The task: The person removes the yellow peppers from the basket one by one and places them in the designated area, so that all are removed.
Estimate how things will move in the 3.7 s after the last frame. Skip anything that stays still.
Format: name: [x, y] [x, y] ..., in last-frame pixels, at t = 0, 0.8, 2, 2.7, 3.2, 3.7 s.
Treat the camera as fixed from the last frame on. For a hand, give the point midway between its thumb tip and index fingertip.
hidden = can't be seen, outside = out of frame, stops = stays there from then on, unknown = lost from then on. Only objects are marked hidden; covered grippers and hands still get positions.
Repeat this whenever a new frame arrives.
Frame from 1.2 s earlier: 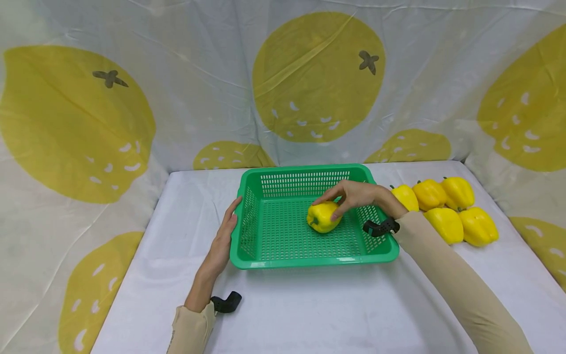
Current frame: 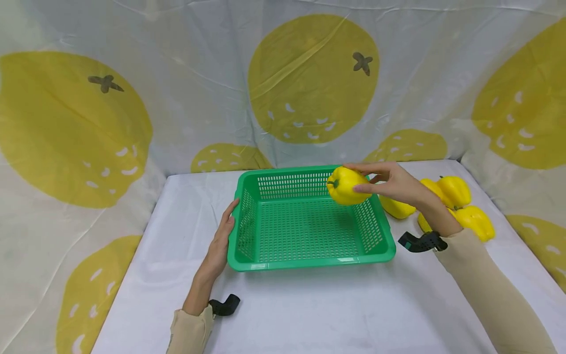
yellow bell pepper: [348, 186] [417, 202] [413, 233] stops
right hand: [346, 177] [411, 191] [407, 222] stops

